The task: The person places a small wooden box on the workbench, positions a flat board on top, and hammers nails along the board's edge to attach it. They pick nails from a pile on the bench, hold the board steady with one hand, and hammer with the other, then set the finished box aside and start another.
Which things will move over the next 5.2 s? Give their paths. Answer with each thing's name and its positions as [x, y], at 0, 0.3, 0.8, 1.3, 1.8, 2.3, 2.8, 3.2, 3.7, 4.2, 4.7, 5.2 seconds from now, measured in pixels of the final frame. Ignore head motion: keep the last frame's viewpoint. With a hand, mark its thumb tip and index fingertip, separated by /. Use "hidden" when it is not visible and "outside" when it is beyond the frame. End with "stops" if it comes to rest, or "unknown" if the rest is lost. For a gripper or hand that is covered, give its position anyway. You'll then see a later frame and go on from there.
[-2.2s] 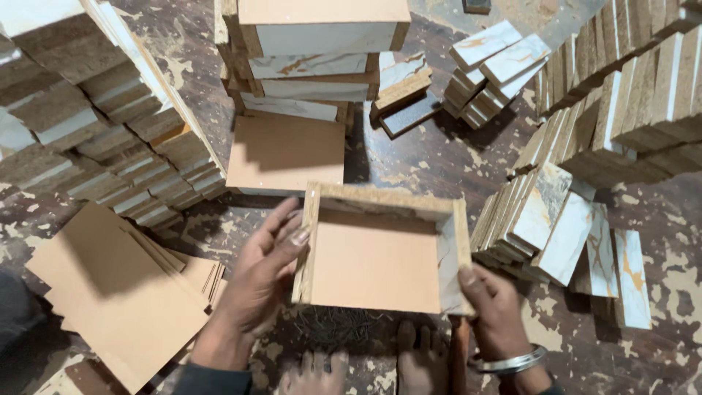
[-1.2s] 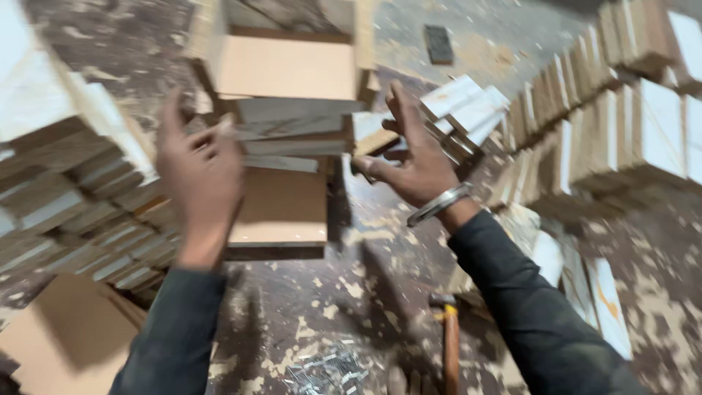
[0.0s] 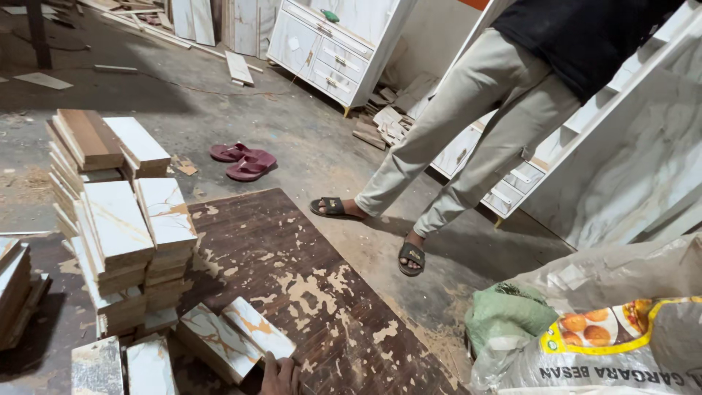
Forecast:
gold-veined white chipboard strip: [259, 327] [259, 327] [255, 326] [283, 378] outside outside outside outside outside outside outside outside
left hand: [264, 330]/[274, 301] [239, 343]/[283, 308] [223, 374]/[270, 348] outside outside outside unknown
right hand: [256, 381]/[285, 328] [252, 381]/[285, 325] [248, 371]/[270, 346] outside/[308, 394] outside outside outside outside outside outside outside outside

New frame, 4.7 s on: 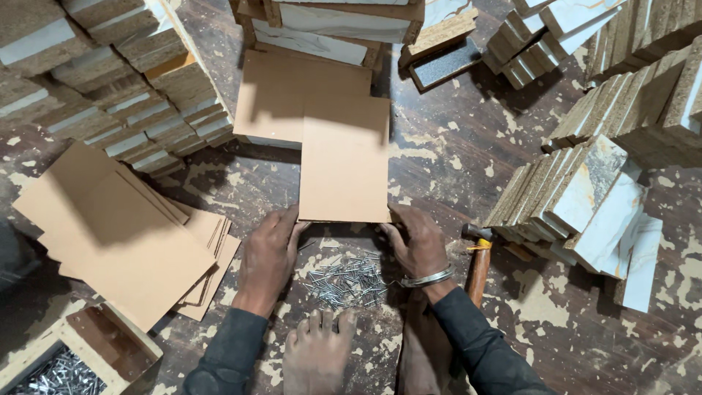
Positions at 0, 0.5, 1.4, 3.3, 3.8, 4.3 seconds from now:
thin tan board: [344, 160] [349, 160] [295, 149] hidden [284, 171] [321, 174]
gold-veined white chipboard strip: [344, 224] [345, 228] [660, 314] [640, 273] stops
white laminated chipboard strip: hidden hidden [639, 203] [677, 223] outside [492, 268]
left hand: [301, 225]/[299, 206] [304, 210]/[298, 204] [240, 208]/[244, 201] unknown
right hand: [386, 226]/[394, 205] [393, 232]/[398, 217] [667, 381]/[683, 388] [660, 244]/[679, 206] outside [501, 275]/[531, 248]

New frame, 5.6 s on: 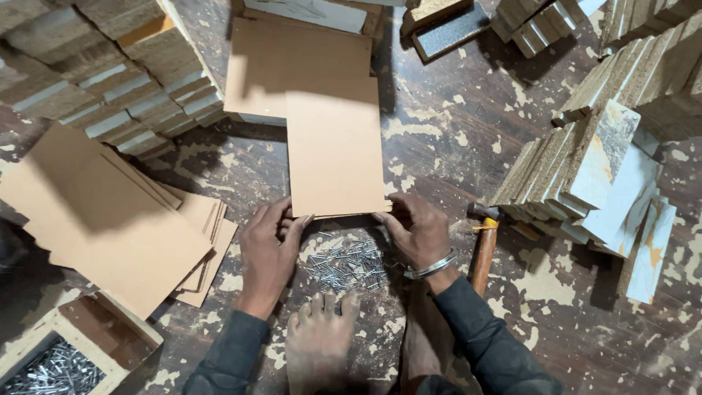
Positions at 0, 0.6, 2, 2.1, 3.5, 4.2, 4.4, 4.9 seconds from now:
white laminated chipboard strip: [346, 215] [392, 199] [336, 205] stops
left hand: [305, 215]/[295, 195] [272, 201]/[278, 201] [293, 204]/[290, 190] [293, 203]/[289, 188] [278, 212]/[285, 212] [280, 207]/[284, 207] [281, 209]/[286, 206] [273, 213]/[275, 200]
right hand: [378, 213]/[394, 195] [414, 200]/[418, 192] [376, 208]/[381, 192] [377, 206]/[384, 193] [383, 198]/[394, 198] [383, 199]/[390, 192] [388, 195]/[388, 189] [392, 210]/[407, 201]

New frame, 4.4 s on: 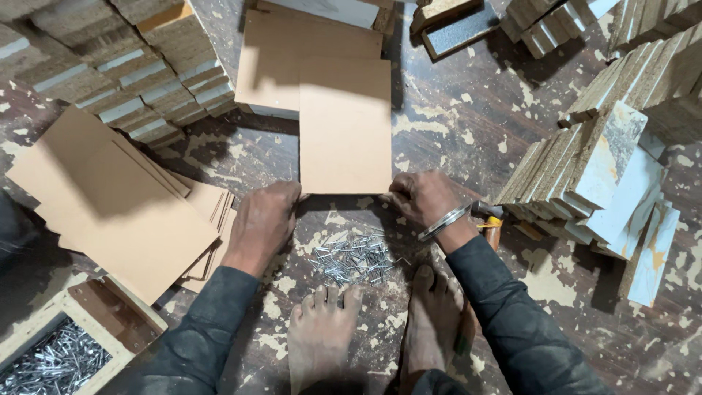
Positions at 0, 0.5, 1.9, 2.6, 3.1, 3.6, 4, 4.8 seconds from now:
wooden-handled hammer with yellow band: [490, 244] [490, 244] [447, 267] [442, 248] [431, 242] [422, 243] [422, 236] [456, 211]
small steel nail: hidden hidden [360, 241] [381, 190] stops
left hand: [287, 201]/[292, 198] [279, 205]/[281, 192] [355, 247]/[362, 232] [374, 197]/[376, 185] [371, 189]/[371, 184] [370, 189]/[373, 185] [372, 190]/[372, 184] [322, 204]/[310, 176]
right hand: [393, 191]/[393, 186] [396, 206]/[411, 198] [440, 300]/[431, 270] [437, 303]/[435, 291] [436, 293]/[440, 272] [435, 286]/[436, 273] [432, 283]/[438, 276] [427, 223]/[438, 209]

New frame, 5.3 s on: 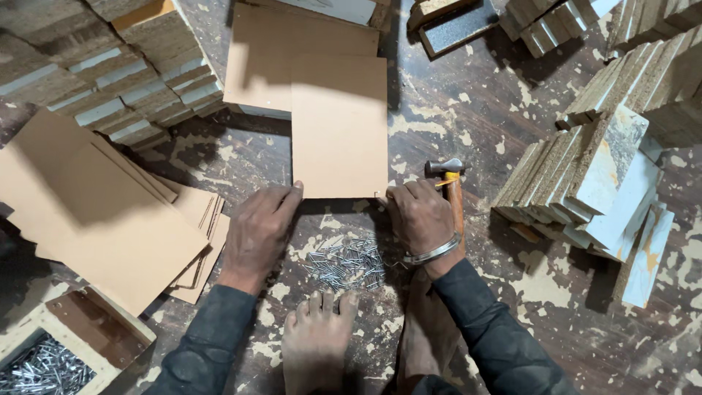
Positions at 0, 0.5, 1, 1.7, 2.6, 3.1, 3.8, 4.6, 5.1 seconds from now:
wooden-handled hammer with yellow band: [455, 214] [454, 220] [458, 227] [450, 225] [453, 208] [453, 208] [459, 231] [435, 241] [432, 256]
left hand: [291, 204]/[298, 184] [281, 205]/[296, 185] [280, 201]/[294, 183] stops
right hand: [388, 198]/[393, 193] [430, 238]/[456, 216] [461, 290]/[453, 274] [451, 254]/[463, 245] [389, 199]/[394, 201] [385, 198]/[395, 196] [470, 270]/[456, 264] [440, 293]/[442, 285] [436, 288]/[438, 279]

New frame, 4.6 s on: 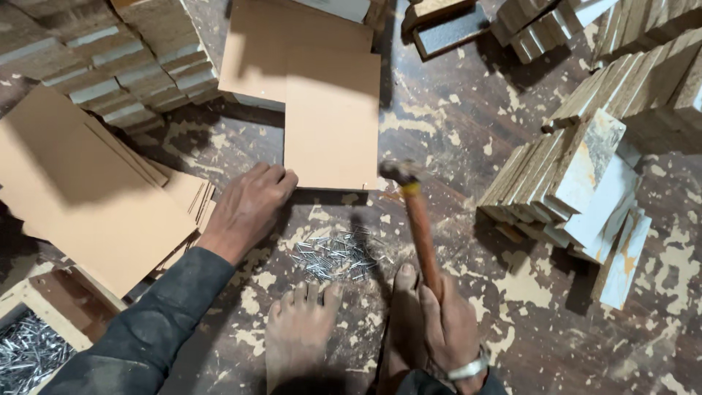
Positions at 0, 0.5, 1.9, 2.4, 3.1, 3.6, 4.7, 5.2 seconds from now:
wooden-handled hammer with yellow band: [421, 236] [418, 252] [414, 249] [399, 246] [364, 233] [371, 237] [396, 239] [370, 238]
small steel nail: hidden hidden hidden [305, 235] [306, 186] stops
left hand: [272, 192]/[283, 182] [268, 189]/[282, 181] [307, 254]/[306, 248] [295, 243]/[303, 235] [299, 189]/[299, 180] [301, 190]/[302, 181] [297, 195]/[298, 174] [297, 194]/[295, 174]
right hand: [424, 287]/[427, 279] [420, 283]/[424, 275] [419, 296]/[420, 283] [408, 293]/[411, 288] [388, 281]/[391, 268] [392, 280]/[398, 269] [402, 273]/[403, 263] [392, 270]/[397, 262]

